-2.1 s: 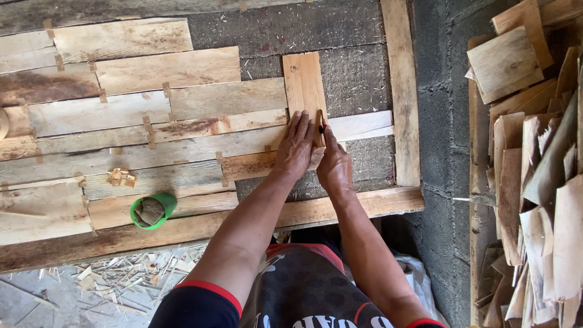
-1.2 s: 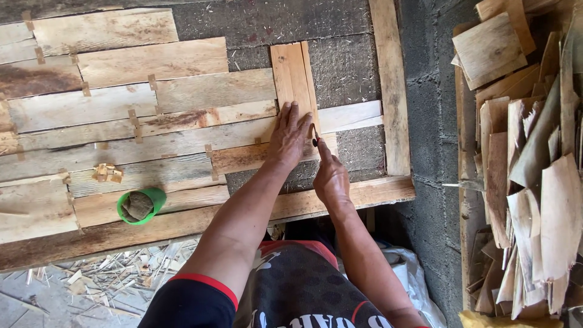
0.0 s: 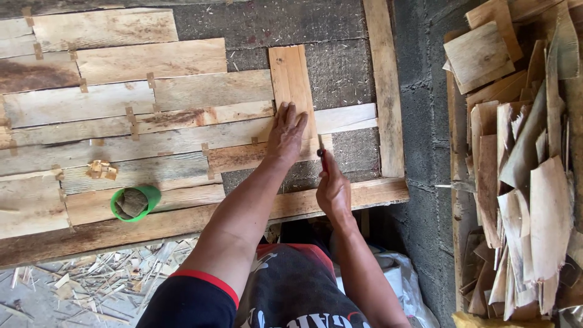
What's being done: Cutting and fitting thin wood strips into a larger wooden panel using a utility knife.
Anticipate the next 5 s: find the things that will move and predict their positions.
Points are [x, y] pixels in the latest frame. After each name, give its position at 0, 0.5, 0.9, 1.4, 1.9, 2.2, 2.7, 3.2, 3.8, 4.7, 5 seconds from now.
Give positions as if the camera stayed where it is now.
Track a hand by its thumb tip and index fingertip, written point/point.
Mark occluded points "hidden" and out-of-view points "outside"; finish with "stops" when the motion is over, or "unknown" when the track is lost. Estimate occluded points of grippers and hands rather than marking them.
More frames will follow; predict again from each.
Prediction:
red utility knife: [322, 153] [312, 125] [312, 128] [318, 157] [311, 117] [311, 121] [316, 143] [334, 113] [388, 90] [323, 118] [326, 119]
narrow wood offcut strip: [308, 89] [308, 89] [308, 89] [308, 89] [308, 89] [308, 89] [308, 89] [308, 86] [351, 57] [345, 79] [345, 79]
left hand: [283, 131]/[305, 111] [291, 131]/[306, 111] [293, 131]/[306, 110] [286, 131]/[306, 110] [291, 131]/[305, 111] [288, 132]/[305, 110] [287, 132]/[304, 112] [283, 131]/[306, 110] [287, 134]/[306, 110] [281, 133]/[276, 125] [290, 135]/[288, 130]
right hand: [328, 172]/[328, 150] [320, 144]/[318, 121] [324, 148]/[318, 125] [328, 175]/[324, 152] [321, 137]/[319, 114] [324, 142]/[319, 119] [328, 159]/[324, 138] [318, 134]/[326, 129] [366, 110]/[368, 110] [310, 136]/[308, 132] [310, 133]/[312, 127]

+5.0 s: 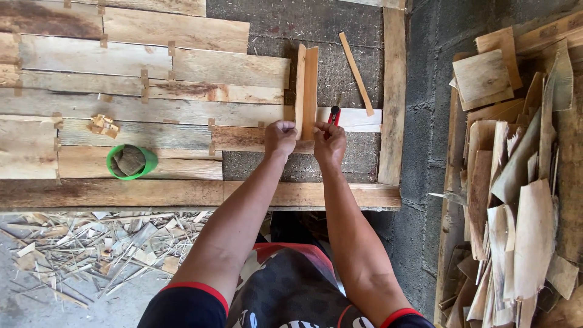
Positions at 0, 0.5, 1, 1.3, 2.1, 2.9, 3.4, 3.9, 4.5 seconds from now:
red utility knife: [333, 118] [360, 120] [367, 106] [373, 117] stops
wide orange-tan wood veneer piece: [307, 92] [306, 91] [281, 106] [286, 141] [280, 151] [277, 153] stops
left hand: [296, 129]/[295, 125] [279, 129]/[280, 126] [232, 127]/[235, 125] [237, 137]/[240, 136] [242, 188]/[225, 172] [243, 189]/[231, 172] [242, 188]/[231, 172] [242, 188]/[232, 172] [242, 189]/[226, 171]
right hand: [316, 130]/[319, 125] [353, 144]/[354, 124] [355, 128]/[360, 116] [325, 144]/[323, 139] [320, 155]/[319, 161] [319, 157]/[322, 159] [319, 156]/[322, 158] [317, 158]/[321, 160] [338, 151]/[338, 162]

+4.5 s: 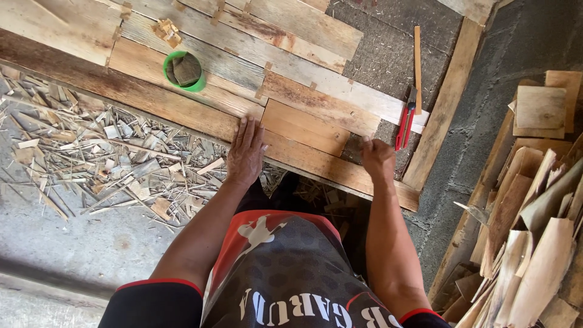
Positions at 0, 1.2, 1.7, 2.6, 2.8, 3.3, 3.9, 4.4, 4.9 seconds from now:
narrow wood offcut strip: [418, 70] [417, 70] [394, 53] [137, 181] [107, 151] hidden hidden hidden hidden
left hand: [267, 145]/[259, 122] [262, 175]/[246, 147] [263, 168]/[249, 153] [158, 177]/[159, 181] [137, 159]/[124, 166] [136, 29]/[136, 27] [154, 5]/[154, 8] [143, 85]/[142, 82] [142, 95]/[142, 86]
right hand: [366, 139]/[362, 151] [418, 107]/[427, 108] [398, 105]/[401, 111] [248, 181]/[244, 179] [251, 171]/[246, 163] [246, 173]/[251, 165] [229, 147]/[234, 142] [168, 80]/[162, 88] [155, 95]/[160, 96]

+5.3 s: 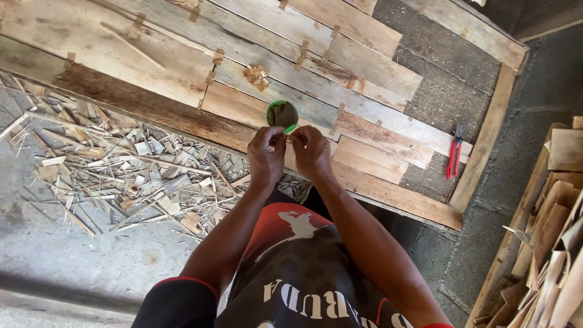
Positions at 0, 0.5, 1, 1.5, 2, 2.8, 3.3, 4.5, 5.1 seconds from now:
small brown paper tape piece: [286, 137] [292, 120] [293, 124] [288, 120] [292, 121] [287, 117] [326, 148] [357, 135] [356, 137]
left hand: [286, 135]/[284, 131] [283, 117]/[273, 110] [291, 117]/[265, 110] [290, 117]/[270, 105] [290, 119]/[280, 108] [282, 114]/[272, 108] [324, 148]/[317, 137] [364, 173]/[362, 143] [361, 171]/[358, 146]
right hand: [292, 137]/[293, 136] [294, 121]/[300, 118] [297, 123]/[304, 123] [296, 120]/[306, 113] [298, 118]/[307, 111] [308, 144]/[300, 115] [332, 149]/[330, 149] [363, 132]/[364, 133] [363, 131]/[363, 131]

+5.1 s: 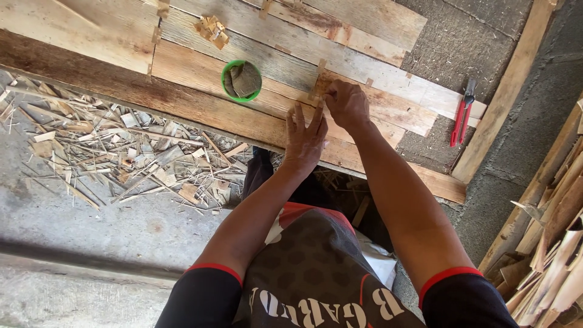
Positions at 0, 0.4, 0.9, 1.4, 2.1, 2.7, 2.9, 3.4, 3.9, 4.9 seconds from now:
small brown paper tape piece: [283, 49] [283, 49] [283, 49] [283, 49] [283, 49] [265, 39] [259, 36] [243, 27] [258, 37] [258, 74]
left hand: [328, 144]/[321, 115] [328, 143]/[322, 116] [327, 142]/[323, 115] [327, 143]/[321, 114] [328, 139]/[323, 107] [323, 145]/[315, 111] [306, 155]/[297, 124] [275, 149]/[254, 123] [217, 96]/[211, 88] [233, 66]/[210, 60]
right hand: [327, 96]/[329, 95] [329, 94]/[333, 89] [326, 96]/[339, 92] [328, 92]/[339, 90] [319, 99]/[338, 85] [301, 55]/[292, 47] [271, 44]/[238, 32] [243, 38]/[227, 27] [254, 36]/[250, 35] [252, 74]/[262, 65]

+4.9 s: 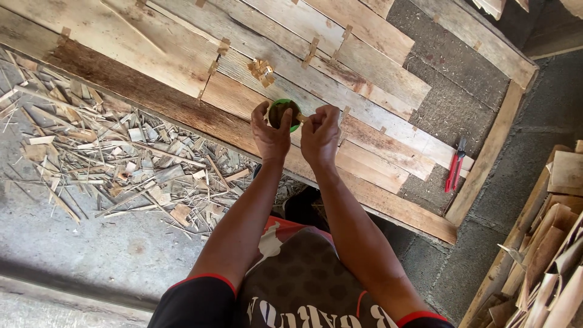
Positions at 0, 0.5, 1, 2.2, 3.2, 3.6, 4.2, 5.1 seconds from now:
small brown paper tape piece: [300, 118] [296, 121] [291, 117] [324, 163] [338, 167] [337, 166] [338, 166] [338, 160]
left hand: [289, 109]/[266, 102] [292, 119]/[281, 105] [288, 116]/[276, 103] [325, 165]/[316, 154] [331, 191]/[339, 173] [334, 195]/[339, 172] stops
right hand: [306, 118]/[317, 112] [305, 119]/[314, 109] [311, 125]/[310, 108] [334, 167]/[332, 167] [349, 169]/[353, 167] [347, 168]/[351, 168] [346, 169]/[351, 167] [344, 161]/[356, 162]

